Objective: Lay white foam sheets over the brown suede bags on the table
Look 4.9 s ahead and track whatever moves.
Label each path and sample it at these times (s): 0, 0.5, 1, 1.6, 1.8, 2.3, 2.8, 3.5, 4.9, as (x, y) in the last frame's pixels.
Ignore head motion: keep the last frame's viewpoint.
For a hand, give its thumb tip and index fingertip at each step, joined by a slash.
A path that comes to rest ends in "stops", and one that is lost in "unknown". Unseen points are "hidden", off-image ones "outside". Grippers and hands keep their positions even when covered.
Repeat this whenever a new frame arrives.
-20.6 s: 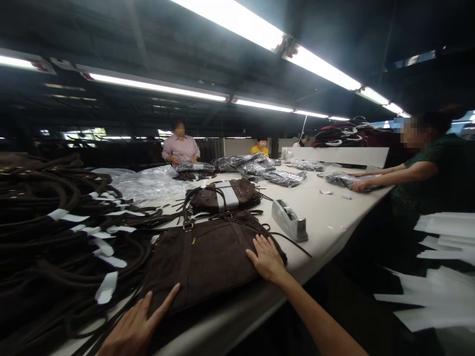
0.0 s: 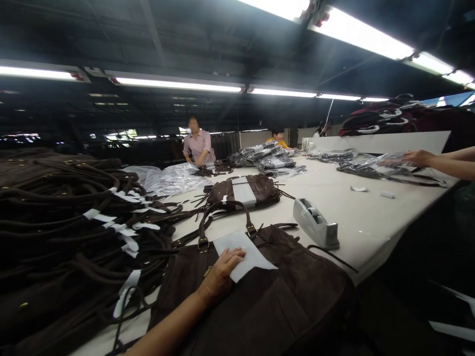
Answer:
brown suede bag: (252, 297) (251, 311) (250, 315) (250, 311) (245, 315) (233, 328) (237, 318) (244, 312) (245, 316)
white foam sheet: (243, 253) (242, 259) (244, 272) (243, 273) (243, 274) (243, 274) (243, 270) (236, 266) (245, 269)
white foam sheet: hidden hidden outside outside (250, 320) outside (272, 348) (243, 350) (253, 344)
left hand: (238, 271)/(245, 263) (237, 272)/(245, 268) (240, 301)/(258, 289) (240, 311)/(255, 293) unknown

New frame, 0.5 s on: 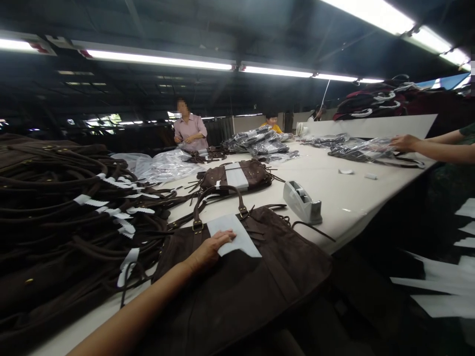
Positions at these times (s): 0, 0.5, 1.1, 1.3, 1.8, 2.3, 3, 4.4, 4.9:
brown suede bag: (241, 277) (239, 279) (240, 276) (236, 280) (226, 290) (229, 282) (235, 276) (235, 280) (241, 279)
white foam sheet: (234, 235) (235, 245) (234, 247) (234, 247) (234, 248) (234, 244) (227, 241) (236, 243) (239, 244)
white foam sheet: hidden outside outside (236, 279) (269, 317) (258, 302) (233, 304) (242, 300) (248, 314)
left hand: (229, 247)/(236, 243) (231, 269)/(247, 258) (231, 277)/(245, 262) unknown

